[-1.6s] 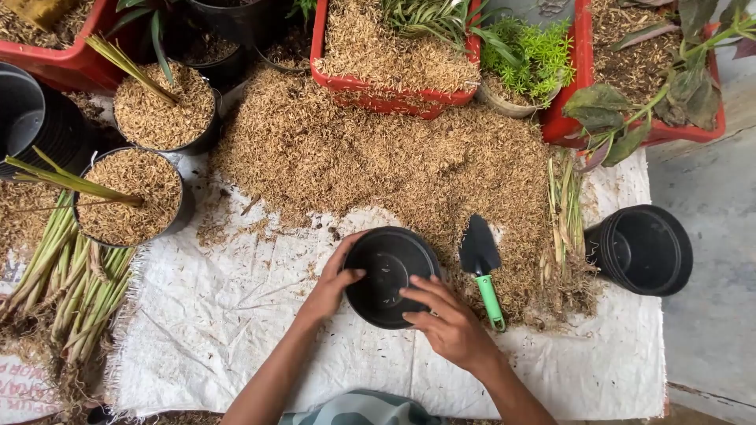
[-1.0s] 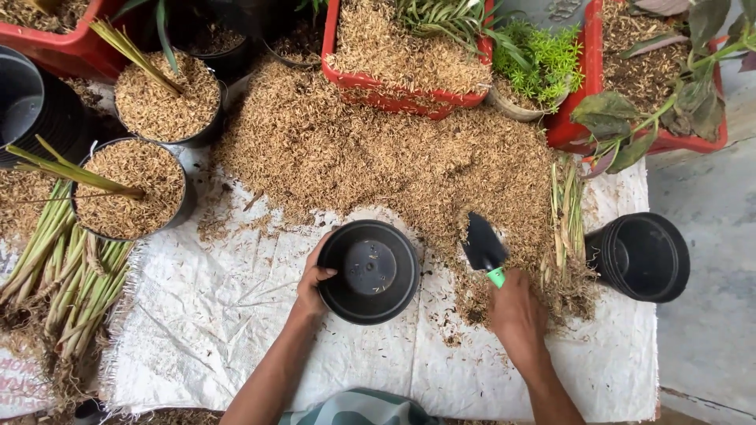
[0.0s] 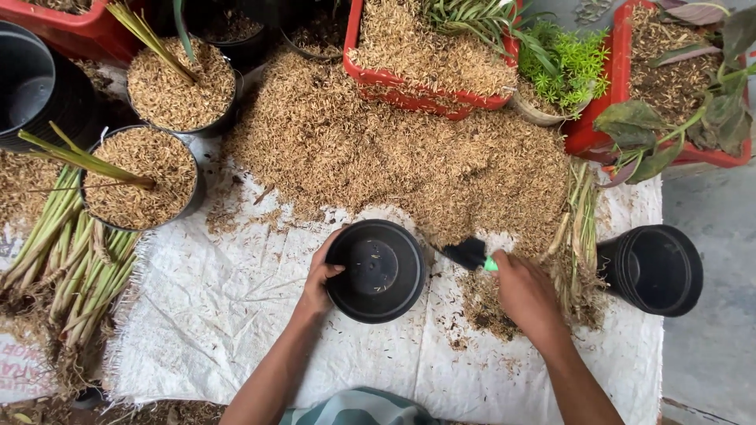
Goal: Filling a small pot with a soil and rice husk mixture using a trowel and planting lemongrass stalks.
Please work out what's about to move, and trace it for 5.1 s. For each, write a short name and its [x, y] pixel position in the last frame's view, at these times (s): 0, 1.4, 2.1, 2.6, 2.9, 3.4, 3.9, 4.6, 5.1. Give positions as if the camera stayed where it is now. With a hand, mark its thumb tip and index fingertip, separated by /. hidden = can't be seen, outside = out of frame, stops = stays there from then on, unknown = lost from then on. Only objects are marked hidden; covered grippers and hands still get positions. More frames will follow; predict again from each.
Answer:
small black plastic pot: [374, 270] [370, 272] [373, 272] [348, 260] [351, 261] [375, 269] [379, 265] [391, 239] [402, 234]
trowel with green handle: [477, 259] [473, 242] [495, 180] [454, 273] [415, 220] [436, 148] [476, 209] [523, 295] [496, 230]
left hand: [340, 277]/[360, 227] [339, 277]/[358, 226] [340, 275]/[356, 228] [315, 263]/[328, 214] [315, 269]/[332, 221] [347, 272]/[362, 223] [349, 265]/[357, 219] [364, 263]/[363, 210] [407, 288]/[367, 211]
right hand: [502, 278]/[499, 265] [501, 260]/[496, 246] [515, 200]/[511, 193] [484, 282]/[473, 269] [437, 226]/[432, 215] [460, 162]/[460, 168] [498, 231]/[491, 227] [525, 323]/[537, 322] [485, 244]/[490, 248]

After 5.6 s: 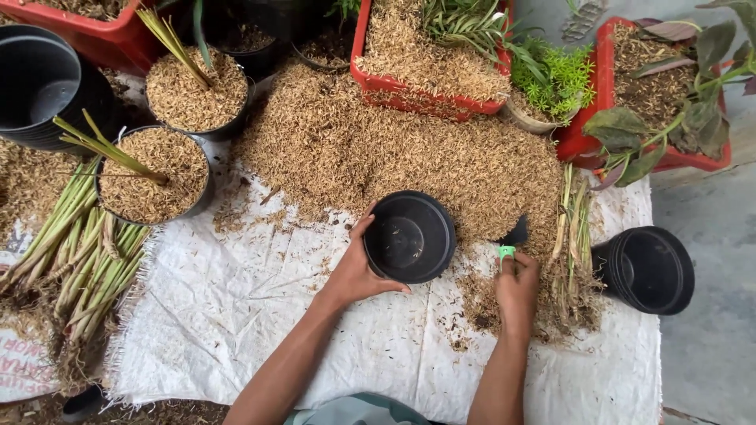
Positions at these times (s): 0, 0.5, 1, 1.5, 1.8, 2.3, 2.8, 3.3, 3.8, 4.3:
trowel with green handle: [510, 242] [512, 245] [468, 244] [470, 228] [512, 230] [505, 251] [509, 238] [482, 232] [477, 231] [527, 272]
left hand: [412, 292]/[378, 215] [412, 276]/[376, 214] [409, 280]/[386, 210] [409, 285]/[382, 211] [409, 292]/[376, 212] [401, 279]/[373, 214] stops
right hand: [509, 263]/[515, 260] [513, 269]/[513, 264] [475, 284]/[479, 259] [475, 263]/[483, 248] [502, 266]/[519, 253] [500, 279]/[507, 273] [511, 260]/[503, 248] [484, 273]/[493, 248] [483, 265]/[492, 251] [532, 302]/[539, 292]

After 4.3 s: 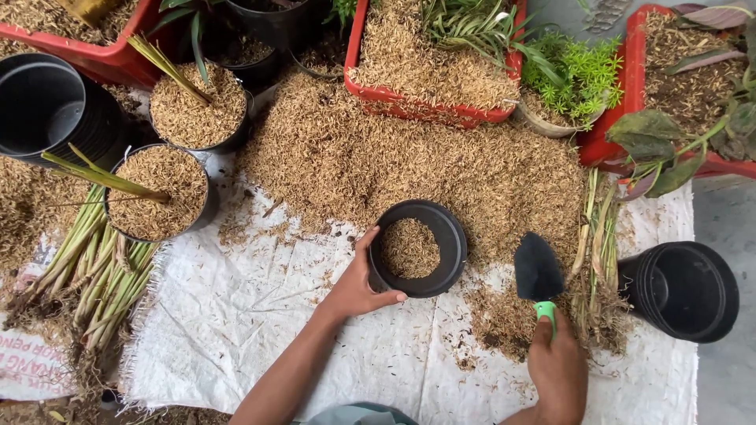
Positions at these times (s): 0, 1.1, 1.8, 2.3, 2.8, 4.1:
trowel with green handle: [542, 289] [496, 251] [514, 151] [588, 214] [563, 204] [557, 195]
right hand: [547, 323]/[556, 311] [501, 296]/[515, 268] [536, 192]/[534, 148] [590, 255]/[610, 217] [549, 230]/[573, 212] [565, 224]/[577, 202]

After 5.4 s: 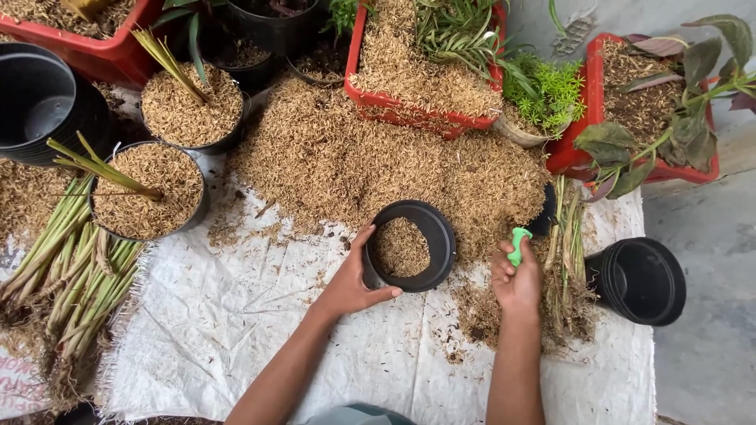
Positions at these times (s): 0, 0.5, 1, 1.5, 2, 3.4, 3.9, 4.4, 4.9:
small black plastic pot: [409, 246] [408, 245] [410, 247] [409, 247] [410, 246] [408, 246] [409, 245] [392, 235] [397, 248]
trowel with green handle: [530, 226] [477, 249] [514, 208] [522, 240] [508, 260] [480, 250] [464, 251] [487, 302] [492, 244]
left hand: [400, 293]/[375, 229] [398, 295]/[371, 223] [401, 294]/[376, 228] [399, 294]/[373, 228] [401, 294]/[376, 229] [401, 297]/[372, 224] [401, 299]/[372, 222] [398, 286]/[346, 228] [396, 296]/[355, 234]
right hand: [526, 236]/[516, 233] [484, 281]/[473, 254] [517, 234]/[528, 217] [527, 267]/[538, 249] [501, 278]/[497, 271] [477, 288]/[477, 264] [466, 291]/[472, 261] [497, 316]/[492, 304] [521, 263]/[511, 237]

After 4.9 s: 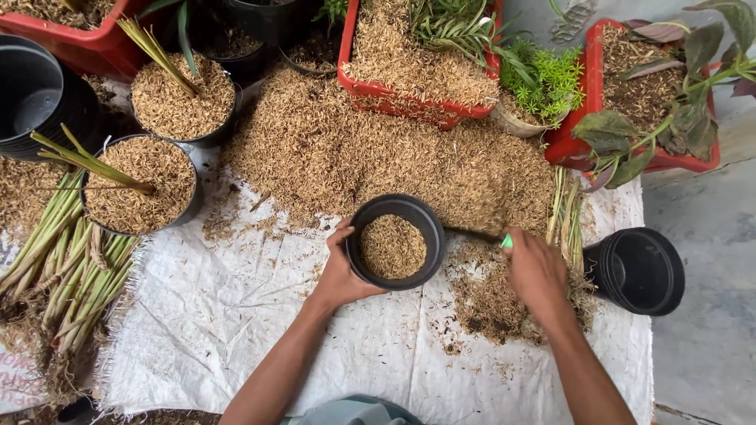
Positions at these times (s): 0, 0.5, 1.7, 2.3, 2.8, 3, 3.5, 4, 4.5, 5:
trowel with green handle: [491, 238] [519, 248] [516, 226] [495, 246] [470, 215] [442, 218] [441, 223] [464, 250] [419, 232] [440, 219]
left hand: [394, 290]/[354, 228] [404, 287]/[373, 231] [400, 295]/[371, 226] [404, 297]/[374, 220] [405, 299]/[374, 215] [404, 297]/[376, 217] stops
right hand: [521, 258]/[510, 231] [538, 265]/[538, 250] [515, 234]/[500, 223] [495, 243]/[469, 254] [454, 204]/[459, 197] [438, 210]/[432, 204] [433, 209]/[429, 205] [463, 238]/[457, 240] [413, 223]/[398, 218] [434, 208]/[417, 202]

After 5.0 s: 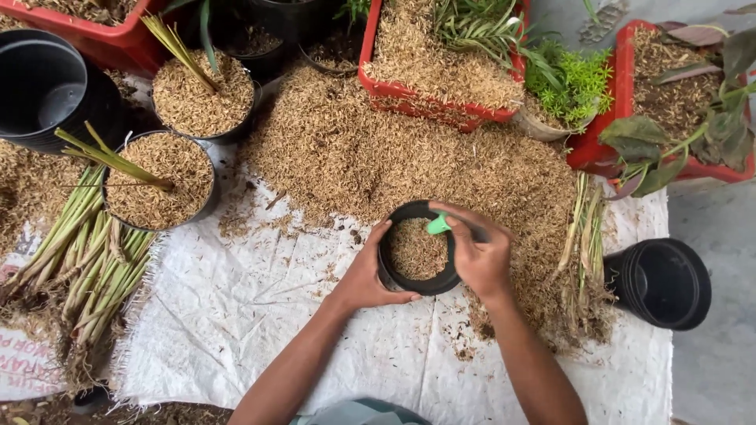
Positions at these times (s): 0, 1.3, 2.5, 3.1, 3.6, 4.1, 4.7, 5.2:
trowel with green handle: [458, 224] [446, 258] [486, 234] [442, 257] [434, 216] [488, 229] [442, 242] [460, 232]
right hand: [452, 213]/[435, 206] [439, 247]/[425, 241] [476, 223]/[465, 223] [437, 252]/[423, 247] [419, 208]/[406, 202] [481, 217]/[468, 216] [434, 232]/[419, 230] [452, 224]/[439, 224]

